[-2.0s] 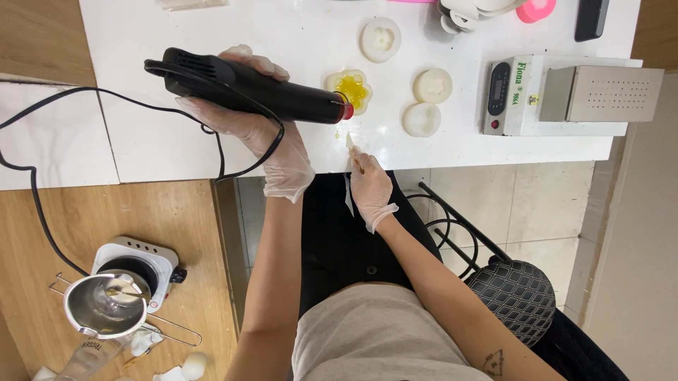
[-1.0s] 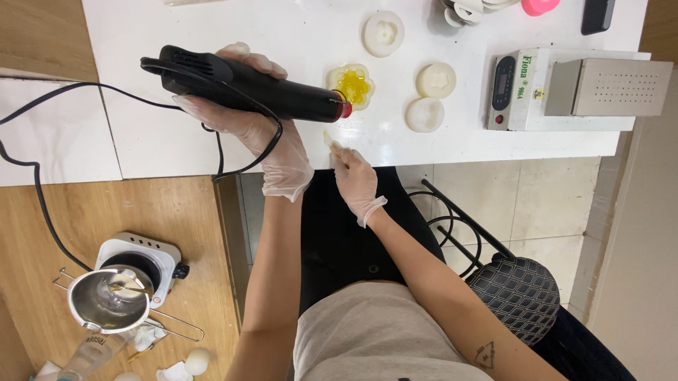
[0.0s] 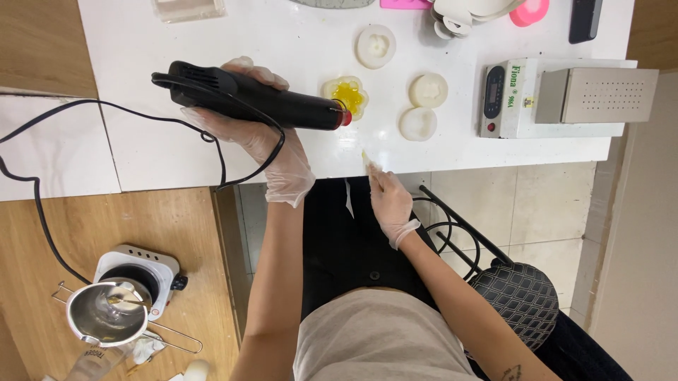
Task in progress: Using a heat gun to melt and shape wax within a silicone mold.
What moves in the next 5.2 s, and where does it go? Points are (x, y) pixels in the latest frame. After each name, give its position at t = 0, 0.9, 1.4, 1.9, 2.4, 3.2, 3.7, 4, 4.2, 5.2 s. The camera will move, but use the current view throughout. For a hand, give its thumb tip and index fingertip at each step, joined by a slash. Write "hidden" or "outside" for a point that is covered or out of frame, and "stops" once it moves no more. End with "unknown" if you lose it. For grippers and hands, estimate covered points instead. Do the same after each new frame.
black heat gun with red nozzle: (257, 99) (212, 115) (209, 101) (176, 131) (185, 136) (217, 123) (213, 127) (216, 129) (217, 130) (224, 159)
small yellow-handled spatula: (372, 169) (346, 10) (323, 34) (278, 17) (345, 34) (368, 128) (362, 137) (365, 140) (375, 136) outside
left hand: (188, 118)/(236, 74) (129, 165)/(172, 98) (122, 153)/(170, 84) (123, 186)/(131, 124) (108, 189)/(139, 119) (149, 159)/(176, 103) (150, 165)/(171, 104) (135, 158)/(173, 106) (136, 162)/(173, 108) (149, 219)/(197, 152)
right hand: (371, 179)/(370, 168) (350, 29)/(353, 29) (334, 54)/(329, 48) (297, 32)/(293, 27) (373, 58)/(360, 44) (369, 151)/(369, 130) (363, 157)/(367, 142) (366, 162)/(371, 146) (382, 151)/(373, 146) outside

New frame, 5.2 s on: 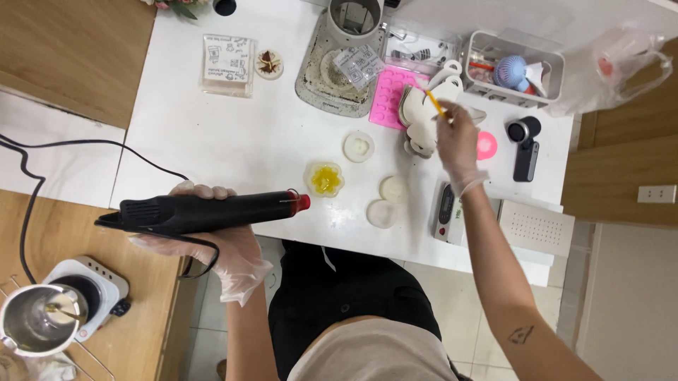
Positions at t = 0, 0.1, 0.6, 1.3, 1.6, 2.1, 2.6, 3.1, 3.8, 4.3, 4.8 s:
black heat gun with red nozzle: (212, 212) (223, 212) (379, 248) (406, 272) (414, 286) (403, 285) (398, 285) (393, 276) (399, 232) (271, 164) (258, 172)
small yellow-handled spatula: (433, 101) (453, 68) (440, 34) (444, 41) stops
left hand: (137, 245)/(193, 202) (148, 254)/(199, 195) (394, 262)/(400, 235) (422, 293)/(424, 250) (420, 285)/(433, 280) (409, 304)/(424, 305) (406, 310)/(418, 302) (403, 294)/(414, 293) (393, 268)/(391, 196) (304, 189)/(281, 141) (285, 183)/(250, 152)
right hand: (442, 117)/(441, 103) (462, 81)/(459, 66) (455, 43)/(448, 33) (394, 293)/(403, 254) (381, 309)/(394, 296) (376, 313)/(390, 301) (387, 315)/(400, 303) (373, 299)/(388, 284) (367, 232)/(389, 216) (433, 165)/(443, 139) (464, 129)/(465, 115)

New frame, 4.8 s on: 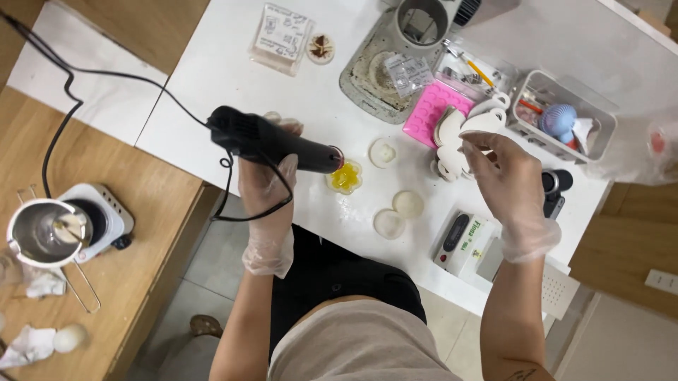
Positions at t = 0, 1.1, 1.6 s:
black heat gun with red nozzle: (273, 143) (274, 141) (303, 152)
gold metal spoon: (69, 232) (64, 253) (45, 240)
left hand: (295, 159)/(271, 122) (292, 158)/(274, 134) (311, 172)/(297, 141)
right hand: (466, 150)/(469, 138) (81, 255)/(83, 245) (46, 246)/(20, 238)

